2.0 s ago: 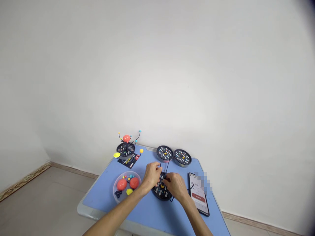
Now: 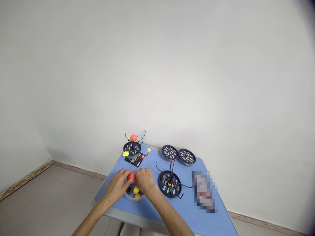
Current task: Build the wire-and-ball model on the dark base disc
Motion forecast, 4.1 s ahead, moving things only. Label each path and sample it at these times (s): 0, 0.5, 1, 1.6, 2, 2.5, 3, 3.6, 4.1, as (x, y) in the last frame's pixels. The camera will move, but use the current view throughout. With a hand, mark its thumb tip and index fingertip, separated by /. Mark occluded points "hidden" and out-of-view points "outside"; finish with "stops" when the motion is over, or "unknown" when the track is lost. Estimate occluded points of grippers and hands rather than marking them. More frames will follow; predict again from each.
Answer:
red ball: (131, 176) (131, 176) (125, 174) (131, 176) (137, 176) (137, 177) (134, 178) (138, 176) (138, 176)
short curved black wire: hidden hidden (138, 173) (143, 170) (146, 171) (149, 172) (153, 179) (153, 182) (157, 176)
left hand: (132, 176)/(135, 175) (132, 176)/(133, 173) (126, 171)/(130, 171) (128, 178)/(134, 175) (128, 180)/(139, 177) (133, 182)/(137, 186) (129, 176)/(130, 183) (124, 181)/(130, 183) (131, 179)/(133, 184)
right hand: (134, 182)/(136, 176) (134, 178)/(136, 175) (145, 175)/(140, 179) (145, 175)/(142, 172) (147, 176)/(146, 175) (150, 176)/(147, 175) (153, 180)/(153, 183) (151, 183)/(151, 187) (156, 178)/(156, 185)

